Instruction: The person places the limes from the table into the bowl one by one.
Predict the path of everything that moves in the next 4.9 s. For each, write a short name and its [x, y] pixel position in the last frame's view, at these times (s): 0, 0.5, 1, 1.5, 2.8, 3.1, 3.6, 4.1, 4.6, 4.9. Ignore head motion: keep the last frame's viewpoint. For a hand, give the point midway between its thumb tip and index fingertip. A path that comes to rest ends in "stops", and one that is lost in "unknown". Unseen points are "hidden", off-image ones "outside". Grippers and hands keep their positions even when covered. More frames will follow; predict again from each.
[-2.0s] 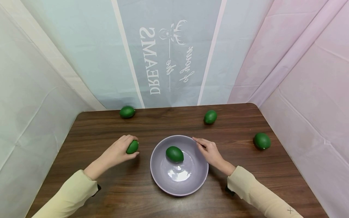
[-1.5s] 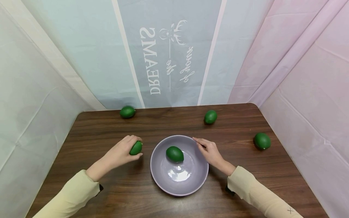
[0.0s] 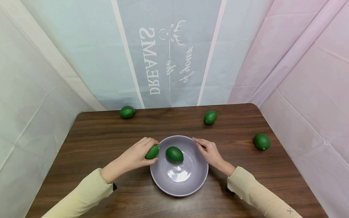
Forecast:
green lime: [152, 152] [157, 154] [163, 158] [166, 162] [168, 171] [169, 171] [169, 169] stops
left hand: [160, 153] [165, 155] [171, 160] [174, 165] [175, 176] [175, 176] [176, 172] [174, 162] [171, 153] [168, 147]

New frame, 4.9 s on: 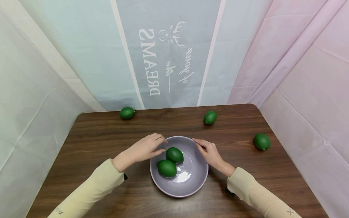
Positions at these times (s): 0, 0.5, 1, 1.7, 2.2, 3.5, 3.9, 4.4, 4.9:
left hand: [167, 148] [162, 140] [156, 133] [150, 126] [145, 120] [137, 111] [134, 111] [133, 111] [131, 111]

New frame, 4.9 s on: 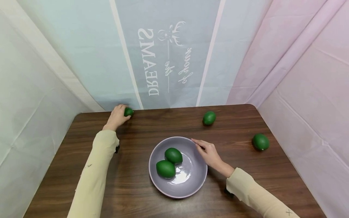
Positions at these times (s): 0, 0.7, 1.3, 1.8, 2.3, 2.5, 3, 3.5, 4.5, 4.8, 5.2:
green lime: [128, 112] [128, 113] [129, 114] [129, 116] [129, 119] [129, 120] [130, 119] [131, 119] [136, 122] [137, 123] [139, 126]

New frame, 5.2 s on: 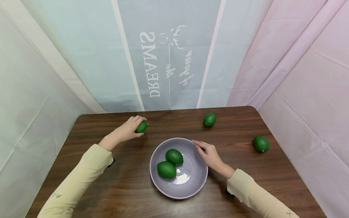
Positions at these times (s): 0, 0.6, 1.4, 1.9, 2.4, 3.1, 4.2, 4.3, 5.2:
green lime: [141, 127] [143, 129] [150, 136] [154, 141] [159, 147] [166, 158] [177, 171] [178, 171] [183, 179]
left hand: [147, 128] [150, 131] [157, 138] [161, 144] [166, 151] [174, 162] [185, 176] [186, 177] [189, 185]

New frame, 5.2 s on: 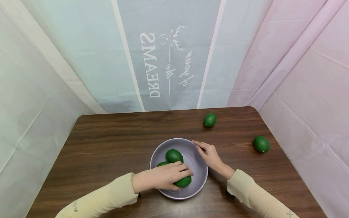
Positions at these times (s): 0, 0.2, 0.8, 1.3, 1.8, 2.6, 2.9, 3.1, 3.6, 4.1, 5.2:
green lime: [183, 179] [183, 181] [184, 187] [181, 184] [178, 182] stops
left hand: [189, 185] [189, 187] [190, 191] [189, 188] [187, 177] [175, 155] [170, 149] [167, 147] [163, 147] stops

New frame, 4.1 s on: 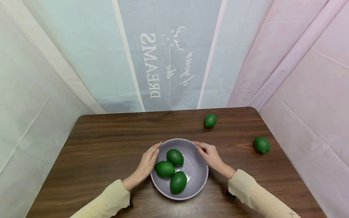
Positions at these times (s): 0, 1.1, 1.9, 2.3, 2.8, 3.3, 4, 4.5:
right hand: [197, 145] [200, 141] [206, 133] [208, 128] [209, 124] [210, 122] stops

